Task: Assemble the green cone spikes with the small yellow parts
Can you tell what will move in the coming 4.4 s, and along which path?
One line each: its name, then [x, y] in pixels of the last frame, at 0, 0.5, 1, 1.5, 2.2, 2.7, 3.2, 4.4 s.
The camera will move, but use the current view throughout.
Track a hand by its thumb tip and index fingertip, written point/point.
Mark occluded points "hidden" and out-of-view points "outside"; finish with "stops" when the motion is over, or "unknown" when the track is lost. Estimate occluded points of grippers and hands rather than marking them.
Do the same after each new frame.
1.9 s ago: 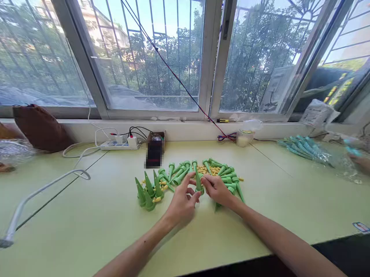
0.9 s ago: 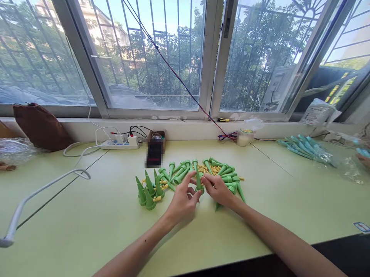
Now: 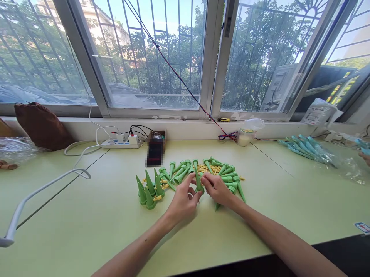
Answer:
left hand: [203, 191]/[200, 179] [200, 191]/[202, 178] [203, 191]/[203, 185] [203, 191]/[203, 187] [199, 191]/[200, 188] [198, 182]/[200, 186] [199, 180]/[199, 180] [201, 181]/[199, 185]

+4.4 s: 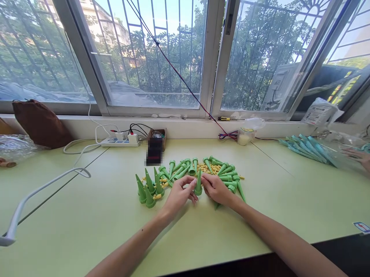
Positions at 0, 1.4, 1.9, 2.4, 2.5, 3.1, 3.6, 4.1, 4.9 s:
green cone spike: [198, 185] [198, 186] [198, 186] [199, 186] [199, 186] [199, 187] [199, 187] [199, 187] [204, 194]

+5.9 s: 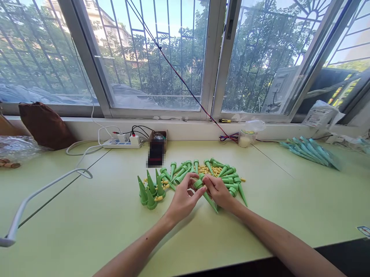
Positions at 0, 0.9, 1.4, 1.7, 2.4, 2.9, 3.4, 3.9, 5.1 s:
green cone spike: [206, 195] [201, 190] [203, 189] [202, 189] [202, 187] [202, 186] [202, 186] [201, 184] [199, 184]
left hand: [206, 186]/[201, 180] [204, 192]/[205, 184] [202, 182]/[201, 181] [199, 176]/[199, 191] [199, 177]/[203, 191] [202, 178]/[203, 190] [206, 184]/[200, 181] [206, 191]/[198, 174] [203, 190]/[199, 178]

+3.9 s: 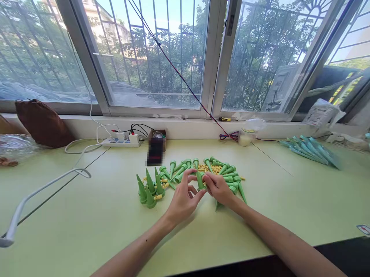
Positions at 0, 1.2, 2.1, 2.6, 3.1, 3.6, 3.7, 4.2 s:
left hand: [205, 190]/[197, 173] [202, 188]/[199, 177] [203, 189]/[198, 176] [203, 189]/[200, 177] [204, 193]/[201, 176] [204, 193]/[203, 179] [204, 194]/[204, 179] [203, 190]/[201, 175]
right hand: [204, 176]/[207, 186] [202, 177]/[207, 187] [201, 179]/[208, 188] [200, 182]/[208, 190] [199, 183]/[207, 191] [198, 186]/[207, 193] [198, 187]/[207, 194] [198, 182]/[207, 192]

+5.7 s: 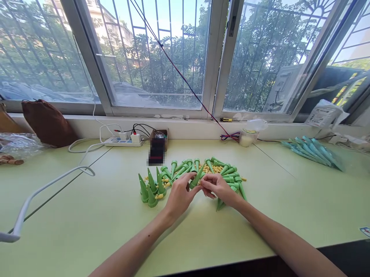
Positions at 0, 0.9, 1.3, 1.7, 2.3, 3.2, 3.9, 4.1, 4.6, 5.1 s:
left hand: [201, 184]/[198, 176] [199, 188]/[200, 179] [198, 186]/[200, 178] [198, 185]/[199, 174] [196, 187]/[196, 174] [196, 189]/[198, 181] [198, 188]/[200, 180] [198, 189]/[200, 179] [197, 191]/[202, 177] [196, 194]/[202, 184]
right hand: [200, 181]/[204, 189] [197, 184]/[203, 196] [199, 184]/[203, 193] [198, 181]/[207, 192] [198, 186]/[204, 194] [196, 185]/[203, 196] [196, 183]/[197, 193] [194, 186]/[197, 195] [194, 188]/[199, 198] [198, 192]/[206, 201]

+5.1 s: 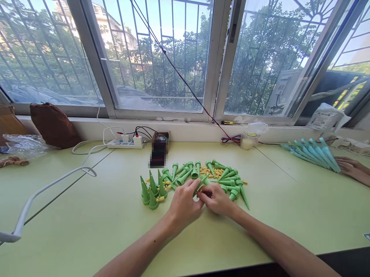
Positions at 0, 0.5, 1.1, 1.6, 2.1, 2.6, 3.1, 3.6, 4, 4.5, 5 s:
left hand: [197, 196]/[203, 187] [199, 194]/[203, 184] [200, 193]/[203, 180] [198, 197]/[204, 189] [199, 197]/[203, 189] [200, 194]/[203, 188] [199, 198]/[203, 192] [198, 198]/[203, 189] [202, 191]/[201, 177] [201, 191]/[202, 180] [201, 190]/[201, 181]
right hand: [199, 195]/[207, 204] [197, 190]/[200, 200] [197, 189]/[200, 200] [199, 194]/[206, 203] [198, 193]/[205, 203] [198, 191]/[202, 201] [197, 193]/[203, 204] [199, 192]/[207, 202] [198, 186]/[205, 199] stops

